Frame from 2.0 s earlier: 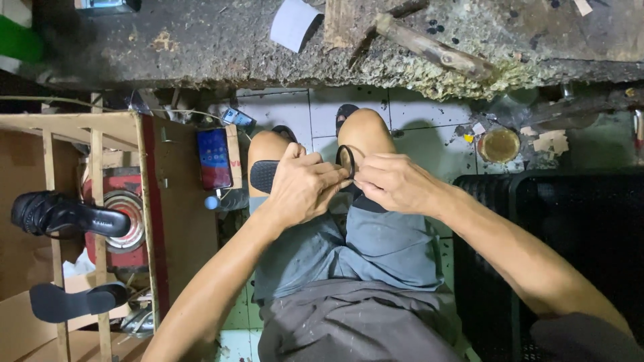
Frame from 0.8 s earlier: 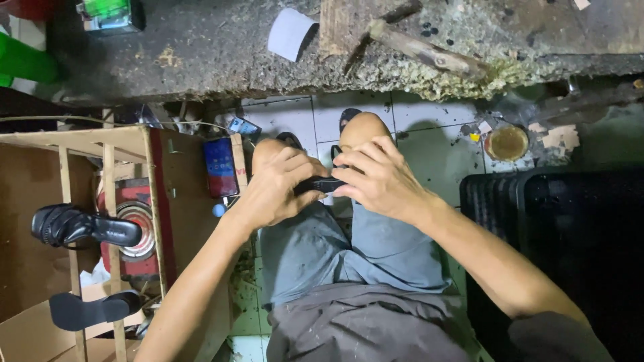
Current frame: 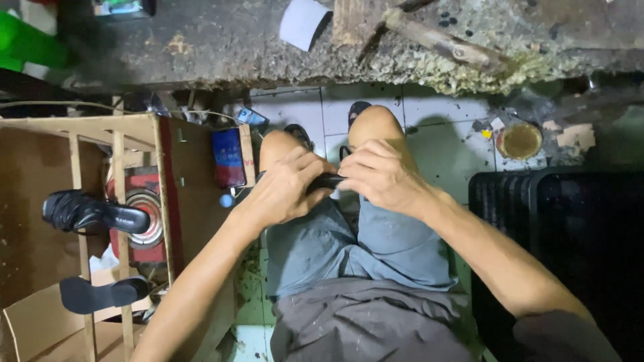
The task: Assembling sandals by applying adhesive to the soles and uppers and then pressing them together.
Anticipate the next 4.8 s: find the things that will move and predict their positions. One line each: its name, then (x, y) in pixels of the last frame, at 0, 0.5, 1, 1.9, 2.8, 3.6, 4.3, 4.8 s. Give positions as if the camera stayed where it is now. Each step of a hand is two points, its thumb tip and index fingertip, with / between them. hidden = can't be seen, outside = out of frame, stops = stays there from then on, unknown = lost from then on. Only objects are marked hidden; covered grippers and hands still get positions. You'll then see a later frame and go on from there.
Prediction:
black strappy heeled sandal: (328, 181) (320, 179) (335, 176) (344, 167) (339, 171) (339, 175) (348, 178) (313, 181)
left hand: (328, 194)/(332, 175) (328, 191)/(326, 166) (333, 184)/(331, 169) (363, 170)/(364, 158) (360, 172)/(361, 174) (357, 178)/(371, 174) (379, 195)/(381, 167) (296, 179)/(277, 165)
right hand: (339, 180)/(341, 180) (327, 179)/(341, 183) (370, 202)/(370, 159) (369, 193)/(373, 155) (371, 185)/(383, 151) (376, 197)/(377, 168) (388, 198)/(394, 165) (351, 230)/(350, 211)

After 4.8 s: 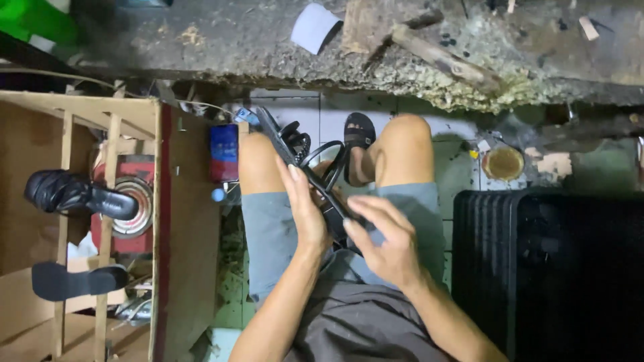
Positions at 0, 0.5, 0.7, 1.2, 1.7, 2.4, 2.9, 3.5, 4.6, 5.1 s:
black strappy heeled sandal: (310, 175) (315, 188) (329, 186) (337, 191) (327, 175) (316, 167) (332, 175) (328, 182) (299, 197) (284, 198)
left hand: (293, 172)/(275, 159) (303, 168)/(286, 161) (319, 169)/(301, 164) (324, 161)/(331, 174) (310, 144)/(300, 149) (300, 152)/(288, 153) (316, 154)/(336, 162) (313, 160)/(337, 165) (246, 174)/(296, 183) (236, 173)/(288, 176)
right hand: (344, 223)/(344, 204) (336, 197)/(333, 193) (331, 168)/(329, 180) (348, 167)/(349, 169) (353, 171)/(342, 176) (338, 191)/(344, 188) (334, 188)/(341, 188) (320, 204)/(327, 184) (294, 201)/(303, 191) (280, 203)/(288, 195)

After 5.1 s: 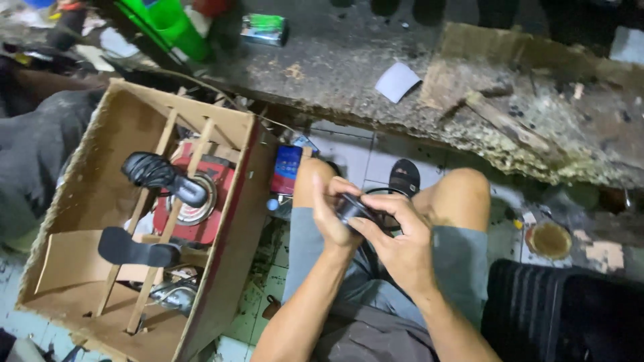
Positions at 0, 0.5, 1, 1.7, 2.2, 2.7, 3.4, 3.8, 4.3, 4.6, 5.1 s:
black strappy heeled sandal: (354, 211) (388, 220) (385, 216) (376, 231) (385, 272) (386, 277) (384, 274) (336, 320) (389, 222) (384, 224) (385, 227)
wooden-handled cobbler's hammer: (508, 123) (508, 123) (508, 123) (508, 123) (508, 123) (508, 123) (508, 123) (510, 126) (502, 191) (464, 266) (446, 281)
left hand: (314, 182)/(356, 195) (377, 180)/(391, 200) (372, 173)/(387, 194) (368, 151)/(385, 169) (362, 173)/(380, 191) (361, 175)/(382, 193) (364, 177)/(388, 192) (310, 320)/(325, 297) (378, 249)/(376, 235) (381, 245)/(382, 233) (382, 251)/(382, 238)
right hand: (355, 212)/(364, 207) (392, 168)/(372, 181) (404, 168)/(376, 191) (394, 139)/(362, 154) (389, 163)/(367, 183) (398, 172)/(368, 182) (372, 208)/(372, 202) (485, 116)/(496, 103) (478, 166)/(512, 137) (427, 247)/(432, 239) (408, 259)/(409, 252)

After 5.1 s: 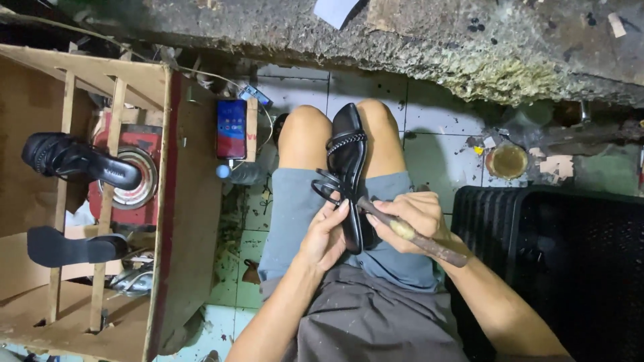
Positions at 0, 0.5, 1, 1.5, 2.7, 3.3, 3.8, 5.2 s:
black strappy heeled sandal: (348, 179) (350, 177) (347, 186) (349, 180) (357, 182) (345, 232) (351, 231) (352, 229)
wooden-handled cobbler's hammer: (413, 231) (406, 216) (403, 214) (399, 204) (391, 196) (402, 233) (416, 222) (413, 191)
left hand: (347, 205)/(347, 190) (345, 203)/(351, 191) (345, 205)/(350, 195) (346, 190)/(354, 201) (355, 193)/(364, 188) (331, 198)/(349, 174) (344, 198)/(352, 171) (348, 194)/(357, 175)
right hand: (372, 213)/(372, 206) (368, 213)/(365, 203) (367, 206)/(366, 198) (361, 194)/(367, 191) (358, 177)/(372, 164) (362, 228)/(364, 208) (376, 214)/(378, 209) (376, 193)/(378, 188)

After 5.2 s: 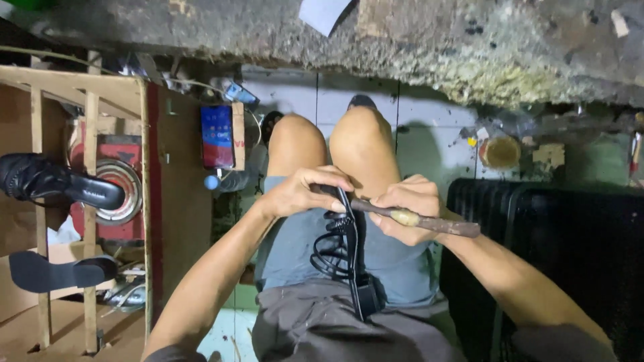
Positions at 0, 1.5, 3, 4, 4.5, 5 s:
black strappy heeled sandal: (350, 251) (331, 229) (355, 232) (341, 222) (356, 214) (370, 194)
wooden-handled cobbler's hammer: (413, 217) (482, 28) (478, 32) stops
left hand: (344, 215)/(352, 194) (321, 210)/(313, 186) (372, 221)/(338, 151) (345, 208)/(346, 198) (348, 206)/(347, 189) (331, 209)/(337, 188)
right hand: (373, 216)/(375, 211) (432, 28)/outside (359, 230)/(363, 223) (352, 219)/(360, 216) (366, 215)/(375, 197) (420, 195)/(426, 177)

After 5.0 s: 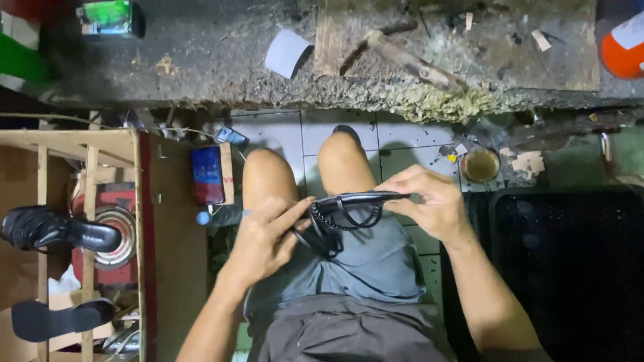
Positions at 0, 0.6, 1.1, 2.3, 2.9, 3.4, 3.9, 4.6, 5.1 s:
black strappy heeled sandal: (337, 208) (318, 205) (314, 201) (326, 186) (312, 230) (321, 244) (314, 203) (316, 190) (299, 188)
left hand: (305, 226)/(309, 206) (300, 221)/(295, 193) (310, 213)/(309, 193) (309, 209)/(294, 224) (273, 249)/(312, 241) (293, 235)/(331, 242) (311, 198)/(296, 183) (312, 194)/(299, 178) (302, 233)/(307, 211)
right hand: (380, 204)/(381, 188) (343, 198)/(343, 190) (334, 200)/(330, 187) (349, 162)/(344, 148) (335, 156)/(325, 154) (346, 168)/(364, 197) (324, 201)/(317, 197) (328, 187)/(324, 175) (315, 221)/(313, 220)

